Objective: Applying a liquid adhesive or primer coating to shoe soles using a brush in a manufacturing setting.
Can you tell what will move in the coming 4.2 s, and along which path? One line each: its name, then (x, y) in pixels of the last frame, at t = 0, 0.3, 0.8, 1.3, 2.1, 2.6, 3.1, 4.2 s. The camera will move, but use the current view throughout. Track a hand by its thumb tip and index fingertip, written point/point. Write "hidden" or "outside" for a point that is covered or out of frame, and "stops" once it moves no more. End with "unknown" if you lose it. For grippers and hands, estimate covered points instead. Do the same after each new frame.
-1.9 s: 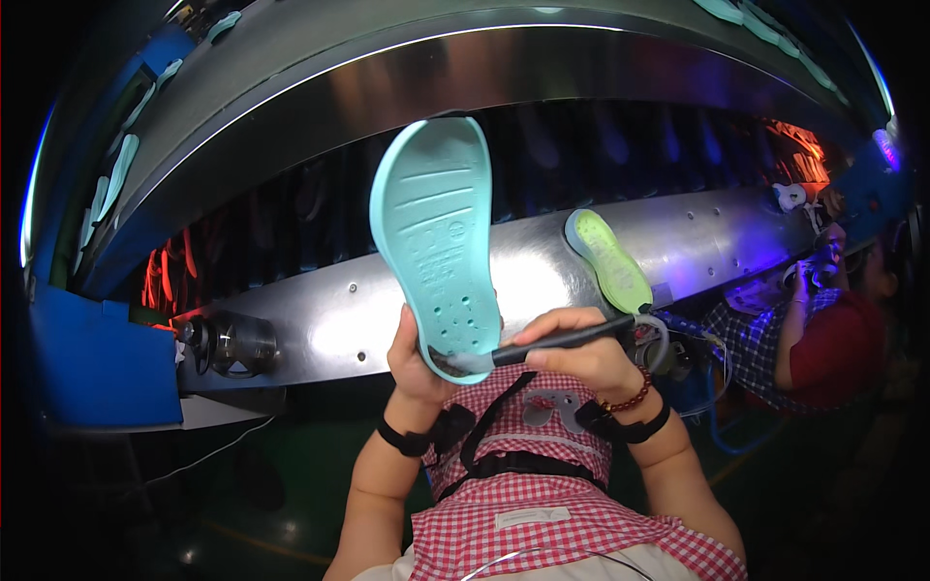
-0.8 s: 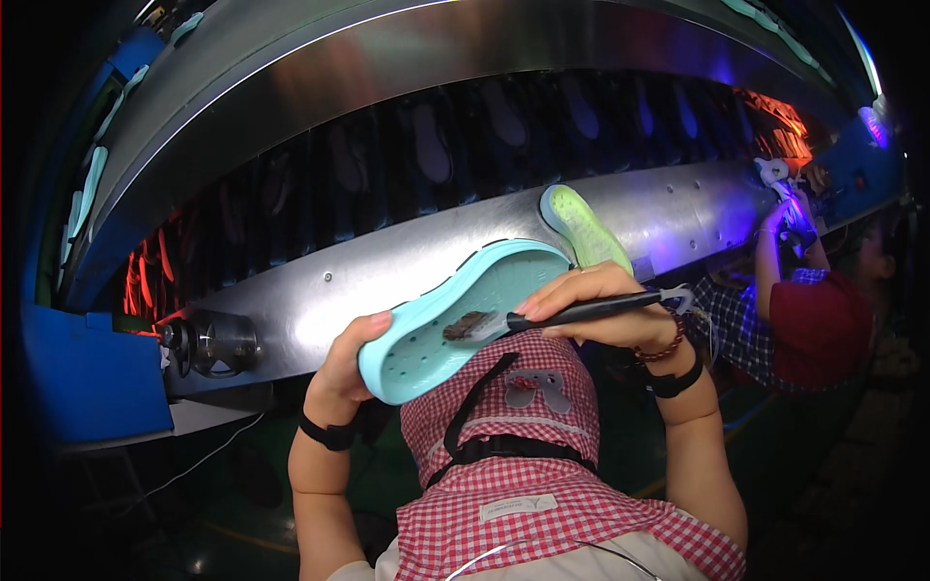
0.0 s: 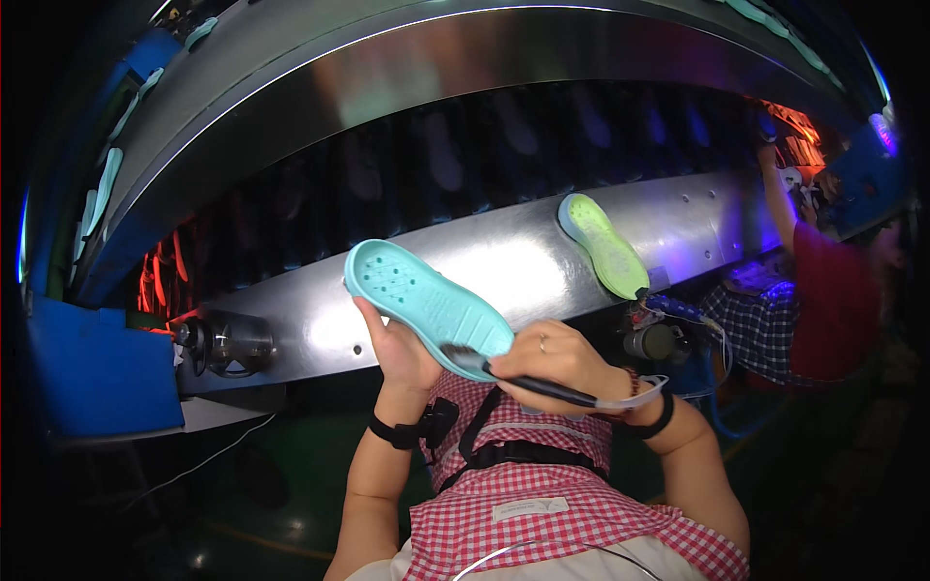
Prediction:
black-handled glue brush: (526, 382) (525, 344) (554, 362) (522, 374) (546, 390) (575, 376) (580, 342) (520, 363)
turquoise shoe sole: (429, 308) (436, 317) (386, 308) (394, 268) (462, 255) (504, 340) (486, 339) (455, 290)
left hand: (354, 300)/(415, 266) (354, 309)/(428, 265) (290, 339)/(354, 259) (347, 337)/(398, 276) (370, 287)/(443, 252) (462, 325)/(491, 331) (448, 334)/(472, 333) (408, 306)/(440, 292)
right hand: (510, 385)/(501, 368) (505, 359)/(493, 336) (546, 387)/(527, 369) (517, 390)/(500, 371) (543, 414)/(530, 398) (572, 394)/(546, 391) (578, 361)/(558, 351) (500, 372)/(488, 350)

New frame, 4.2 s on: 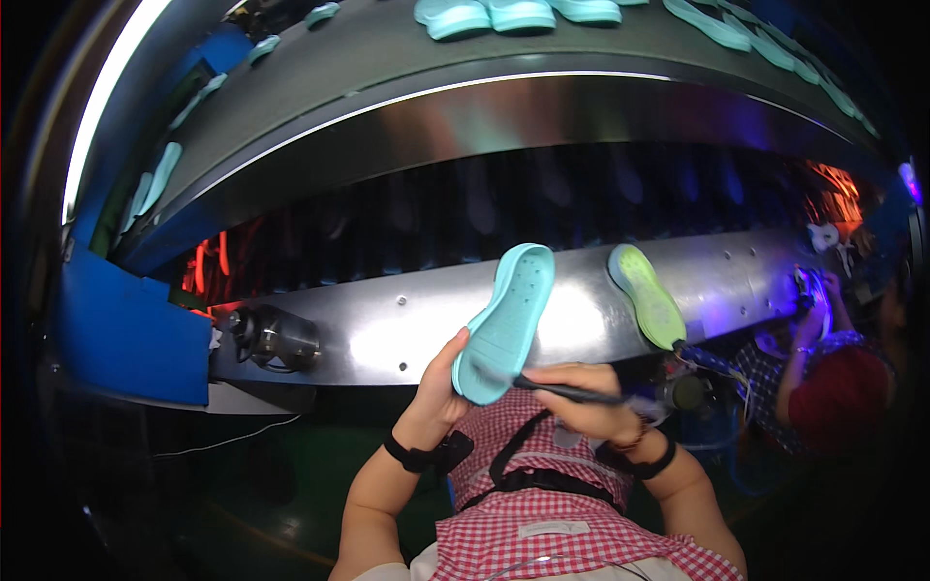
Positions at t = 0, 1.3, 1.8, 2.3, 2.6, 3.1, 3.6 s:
black-handled glue brush: (559, 389) (621, 329) (646, 323) (578, 348) (568, 350) (563, 326) (555, 303)
turquoise shoe sole: (504, 322) (181, 149) stops
turquoise shoe sole: (452, 17) (426, 20) (401, 162) (530, 347) (524, 356) (524, 352) (525, 344)
left hand: (464, 330)/(492, 321) (456, 44)/(432, 36) (353, 258)/(392, 219) (461, 328)/(534, 321) (461, 331)/(526, 322) (458, 330)/(536, 320) (466, 327)/(530, 311)
right hand: (541, 396)/(533, 376) (619, 334)/(617, 317) (646, 326)/(642, 310) (578, 350)/(567, 337) (569, 352)/(558, 338) (562, 327)/(556, 313) (545, 306)/(540, 294)

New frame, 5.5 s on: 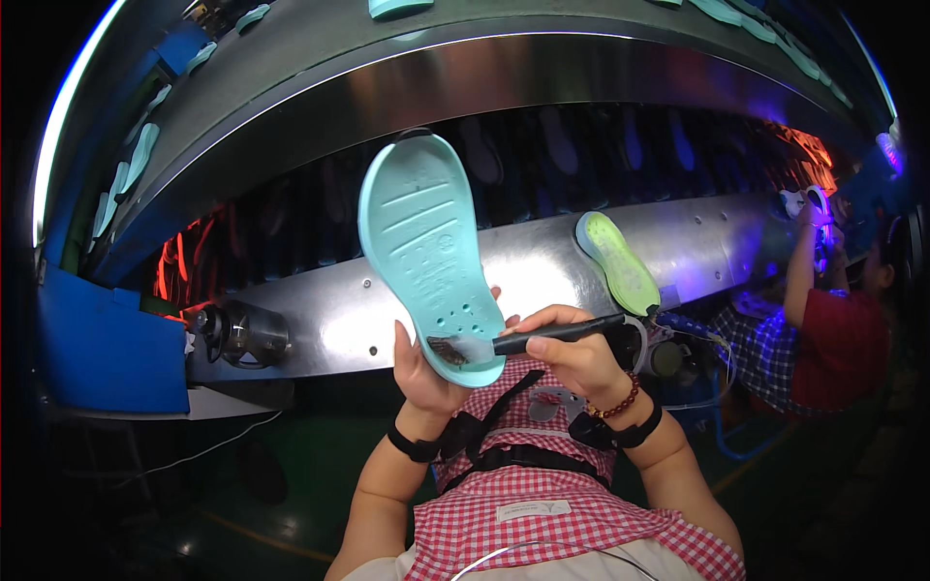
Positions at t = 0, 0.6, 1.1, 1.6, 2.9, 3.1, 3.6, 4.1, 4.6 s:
black-handled glue brush: (529, 340) (557, 368) (587, 360) (551, 342) (545, 333) (534, 348) (540, 337) (555, 362) (589, 378)
turquoise shoe sole: (429, 261) (511, 321) (491, 337) (456, 338) (404, 294) (422, 265) (414, 245) (487, 261) (510, 324)
left hand: (368, 318)/(435, 263) (457, 323)/(497, 317) (428, 331)/(468, 331) (383, 300)/(472, 282) (314, 311)/(396, 243) (365, 319)/(433, 261) (365, 294)/(425, 247) (416, 273)/(475, 265) (468, 310)/(493, 319)
right hand: (535, 344)/(521, 327) (548, 389)/(531, 374) (581, 383)/(561, 368) (543, 354)/(534, 334) (539, 351)/(525, 336) (530, 355)/(521, 341) (531, 355)/(517, 332) (546, 393)/(536, 375) (577, 385)/(553, 381)

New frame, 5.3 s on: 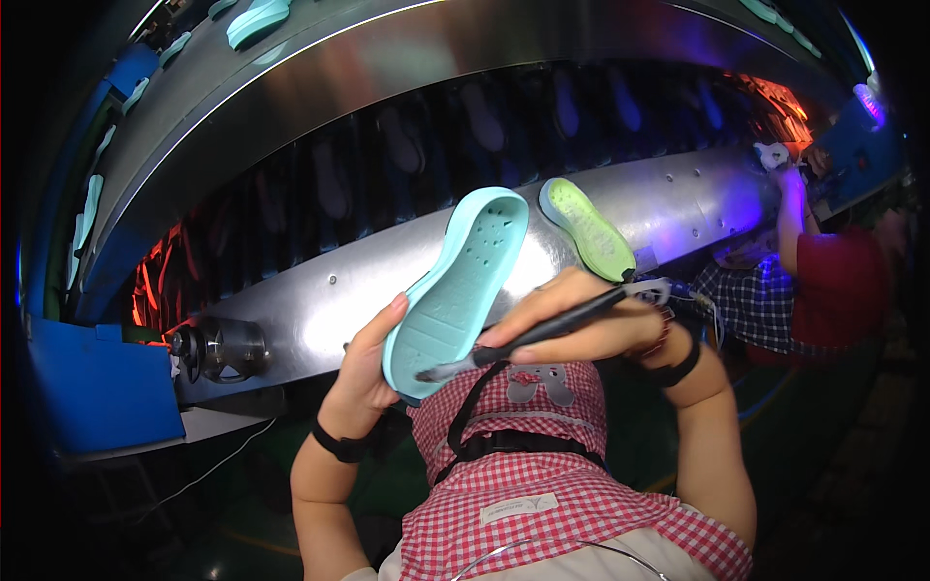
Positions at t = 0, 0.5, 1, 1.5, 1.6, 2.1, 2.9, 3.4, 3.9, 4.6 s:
black-handled glue brush: (523, 338) (528, 308) (569, 282) (567, 289) (570, 288) (574, 268) (503, 285) (486, 259) (508, 332) (501, 309)
turquoise shoe sole: (458, 292) (454, 271) (114, 147) (109, 175) stops
turquoise shoe sole: (259, 22) (259, 22) (259, 22) (242, 21) (223, 58) (331, 300) (433, 312) (457, 324) (422, 315) (401, 303)
left hand: (405, 296)/(441, 289) (395, 293)/(429, 278) (90, 221)/(107, 185) (239, 47)/(222, 43) (205, 73)/(199, 68) (273, 306)/(343, 272) (408, 305)/(417, 265) (382, 299)/(453, 274) (350, 302)/(412, 272) (321, 314)/(390, 260)
right hand: (525, 348)/(497, 330) (507, 308)/(495, 285) (588, 285)/(571, 271) (570, 302)/(559, 276) (573, 297)/(563, 272) (566, 279)/(556, 261) (484, 304)/(473, 288) (479, 267)/(470, 254) (498, 351)/(479, 335) (491, 342)/(472, 321)

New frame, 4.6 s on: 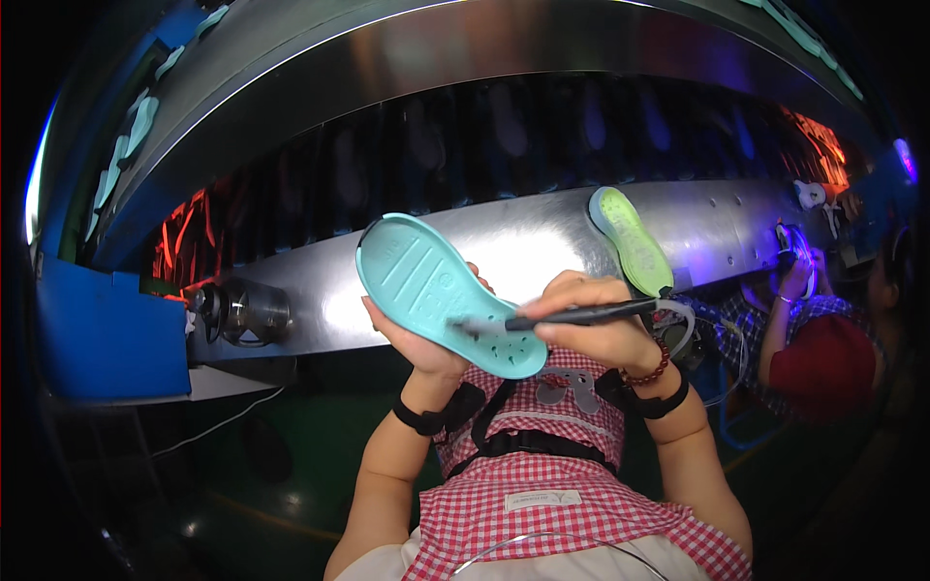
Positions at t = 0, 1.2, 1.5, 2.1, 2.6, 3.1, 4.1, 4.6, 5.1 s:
black-handled glue brush: (552, 317) (564, 295) (561, 284) (562, 269) (561, 278) (560, 280) (553, 284) (553, 295) (538, 307)
turquoise shoe sole: (445, 296) (452, 275) (435, 288) (467, 239) (476, 235) (482, 233) (478, 235) (478, 237) (441, 230)
left hand: (363, 297)/(442, 252) (360, 295)/(422, 239) (345, 327)/(409, 251) (432, 279)/(472, 241) (449, 274)/(474, 243) (455, 278)/(477, 244) (452, 278)/(475, 245) (452, 293)/(481, 259) (414, 285)/(470, 246)
right hand: (538, 348)/(523, 325) (549, 300)/(540, 277) (571, 288)/(562, 266) (580, 271)/(566, 251) (580, 280)/(566, 260) (577, 283)/(563, 263) (572, 287)/(558, 267) (563, 305)/(557, 282) (532, 323)/(523, 300)

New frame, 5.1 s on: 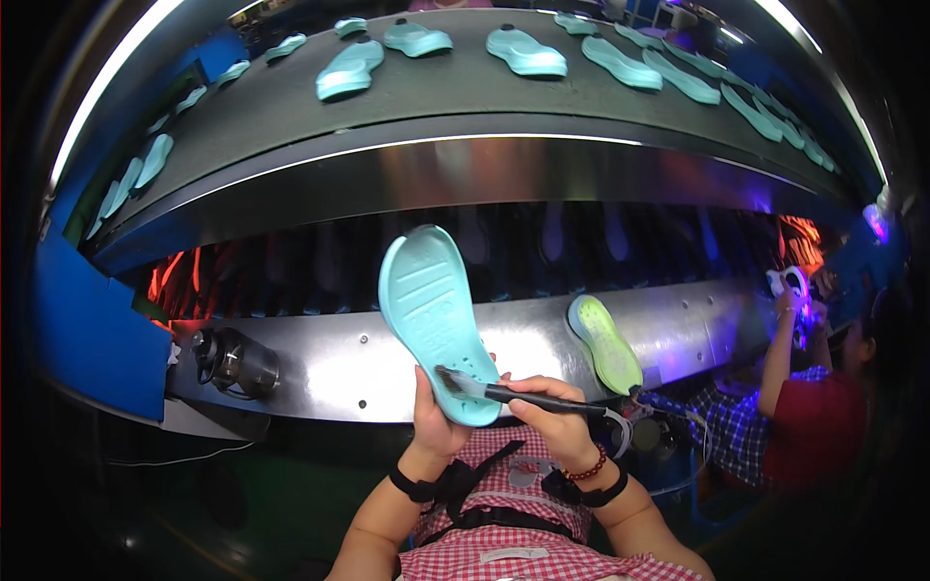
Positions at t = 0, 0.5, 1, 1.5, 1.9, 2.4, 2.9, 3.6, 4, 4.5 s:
black-handled glue brush: (517, 397) (514, 405) (525, 418) (524, 451) (552, 452) (555, 450) (549, 441) (521, 415) (520, 448) (510, 433)
turquoise shoe sole: (437, 325) (421, 331) (418, 332) (485, 360) (492, 397) (467, 415) (425, 396) (433, 396) (404, 382) (429, 342)
left hand: (410, 370)/(461, 342) (393, 366)/(444, 337) (381, 366)/(445, 340) (424, 371)/(465, 369) (443, 397)/(476, 398) (414, 411)/(454, 405) (347, 365)/(420, 356) (351, 372)/(417, 340) (315, 380)/(381, 325) (369, 386)/(432, 343)
right hand: (511, 410)/(505, 390) (509, 411)/(501, 392) (511, 438)/(500, 417) (524, 469)/(505, 454) (544, 468)/(525, 459) (553, 462)/(539, 451) (541, 459)/(530, 438) (506, 435)/(498, 417) (516, 458)/(503, 443) (505, 440)/(495, 425)

